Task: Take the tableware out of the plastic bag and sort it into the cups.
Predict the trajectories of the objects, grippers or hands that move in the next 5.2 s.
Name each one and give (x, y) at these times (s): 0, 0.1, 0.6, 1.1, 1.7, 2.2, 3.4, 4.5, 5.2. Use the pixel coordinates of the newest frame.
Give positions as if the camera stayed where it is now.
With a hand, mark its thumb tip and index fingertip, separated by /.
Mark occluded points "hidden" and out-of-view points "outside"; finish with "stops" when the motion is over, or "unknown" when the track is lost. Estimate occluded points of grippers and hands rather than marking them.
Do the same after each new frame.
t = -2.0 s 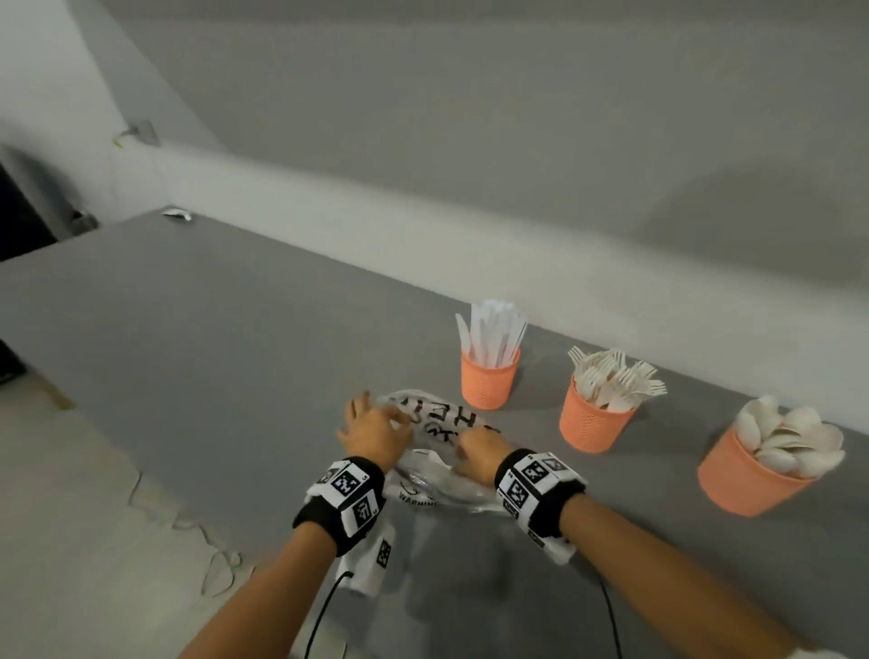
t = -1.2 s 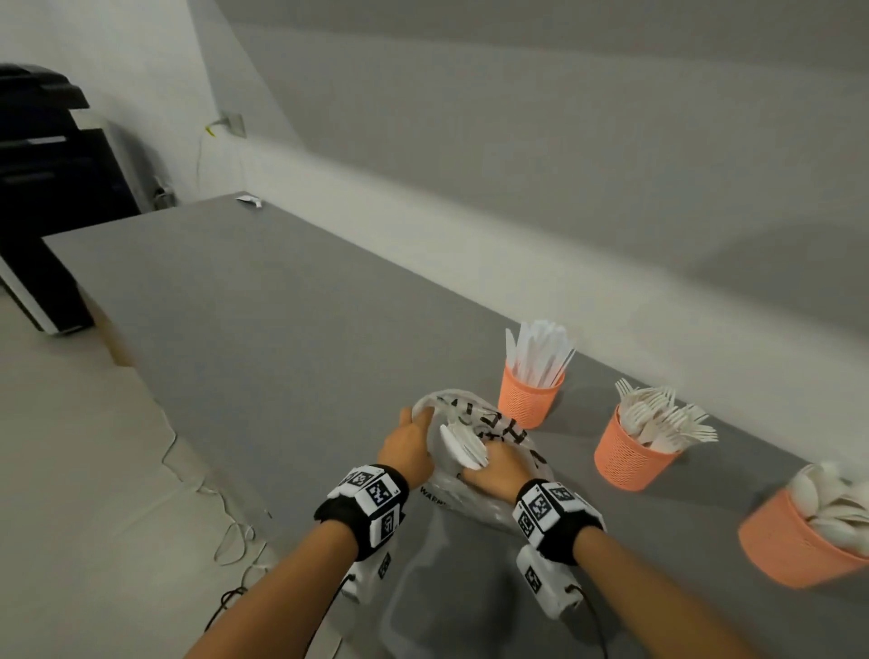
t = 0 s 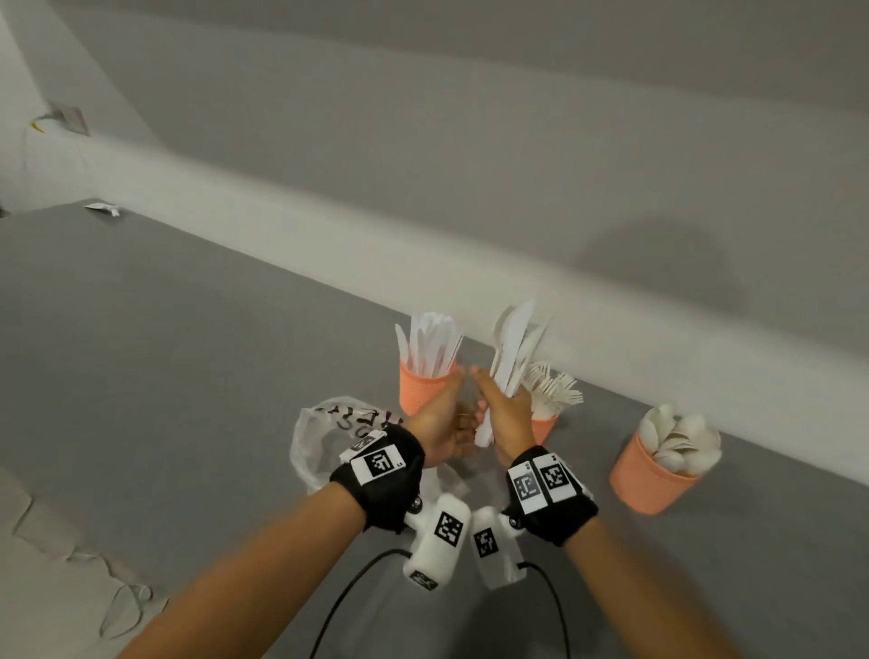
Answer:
bunch of white plastic cutlery: (506, 364) (519, 376) (555, 417) (577, 420) (575, 444) (578, 444) (564, 432) (554, 410) (554, 410)
few white plastic knives: hidden hidden hidden hidden hidden (519, 409) (498, 400) (447, 350) hidden
left hand: (467, 364)/(492, 407) (509, 371)/(509, 408) (590, 400)/(578, 418) (578, 383)/(560, 384) (577, 398)/(569, 420) (559, 369)/(554, 382) (497, 351)/(507, 373) (460, 318)/(454, 292) (466, 341)/(444, 309)
right hand: (469, 370)/(475, 378) (486, 385)/(485, 390) (523, 429)/(524, 439) (559, 438)/(556, 449) (564, 423)/(551, 449) (578, 428)/(551, 429) (543, 422)/(528, 426) (538, 404)/(527, 416) (545, 391)/(527, 411)

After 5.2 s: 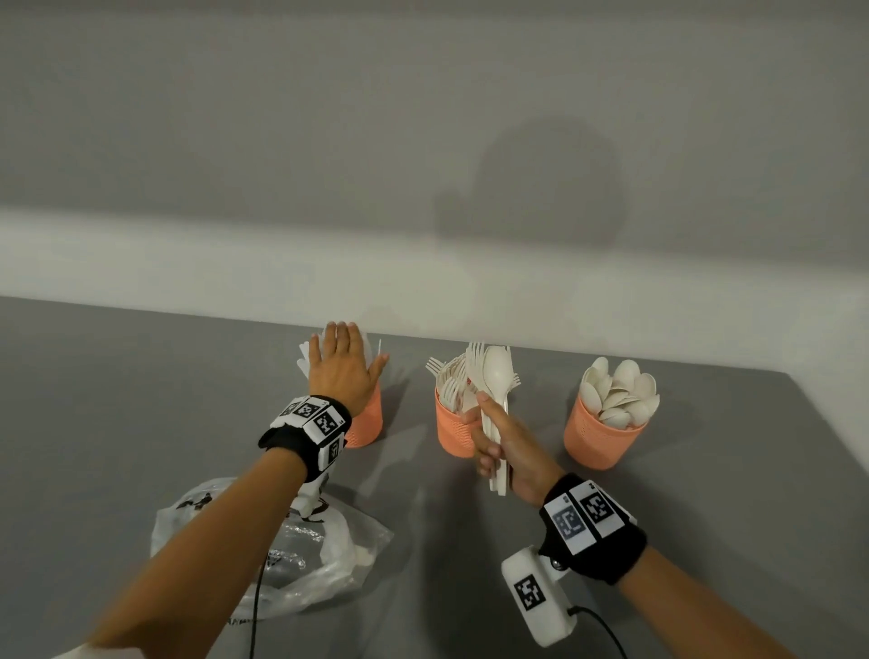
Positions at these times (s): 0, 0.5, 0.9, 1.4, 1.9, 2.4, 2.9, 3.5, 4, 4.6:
bunch of white plastic cutlery: (493, 410) (510, 416) (541, 431) (522, 426) (532, 431) (542, 438) (541, 417) (561, 417) (581, 406) (693, 342)
few white plastic forks: hidden hidden (445, 411) (480, 428) (489, 434) (485, 431) (493, 437) (477, 424) (551, 400) (458, 326)
left hand: (382, 352)/(349, 321) (487, 360)/(508, 383) (468, 361)/(477, 372) (533, 377)/(510, 398) (483, 385)/(501, 404) (522, 399)/(516, 422) (502, 391)/(513, 402) (481, 361)/(496, 385) (601, 401)/(585, 406) (465, 264)/(468, 303)
right hand: (478, 392)/(464, 420) (492, 389)/(473, 429) (518, 406)/(507, 445) (509, 409)/(500, 435) (525, 406)/(490, 425) (540, 409)/(499, 435) (530, 422)/(511, 411) (552, 430)/(538, 439) (562, 415)/(553, 410) (697, 304)/(677, 313)

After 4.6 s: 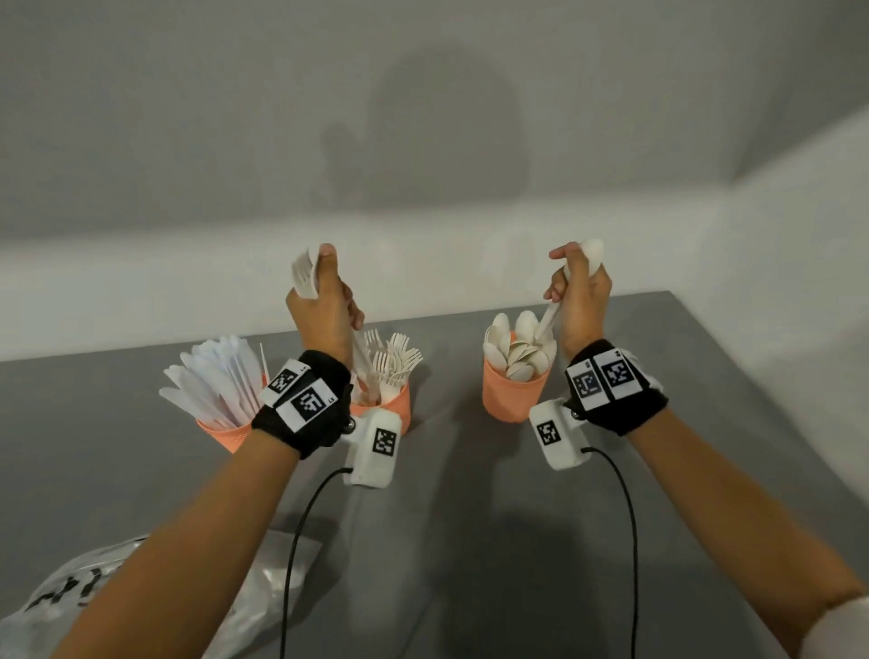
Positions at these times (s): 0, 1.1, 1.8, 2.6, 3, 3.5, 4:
bunch of white plastic cutlery: (570, 285) (538, 328) hidden hidden hidden hidden hidden
few white plastic forks: (333, 315) (382, 363) hidden hidden hidden hidden hidden
left hand: (326, 245)/(337, 288) (375, 334)/(379, 327) (388, 329)/(352, 294) (433, 345)/(386, 322) (451, 357)/(399, 316) (327, 319)/(288, 265) unknown
right hand: (568, 246)/(552, 258) (536, 314)/(531, 303) (509, 282)/(517, 256) (473, 345)/(490, 313) (468, 356)/(486, 309) (444, 304)/(462, 262) unknown

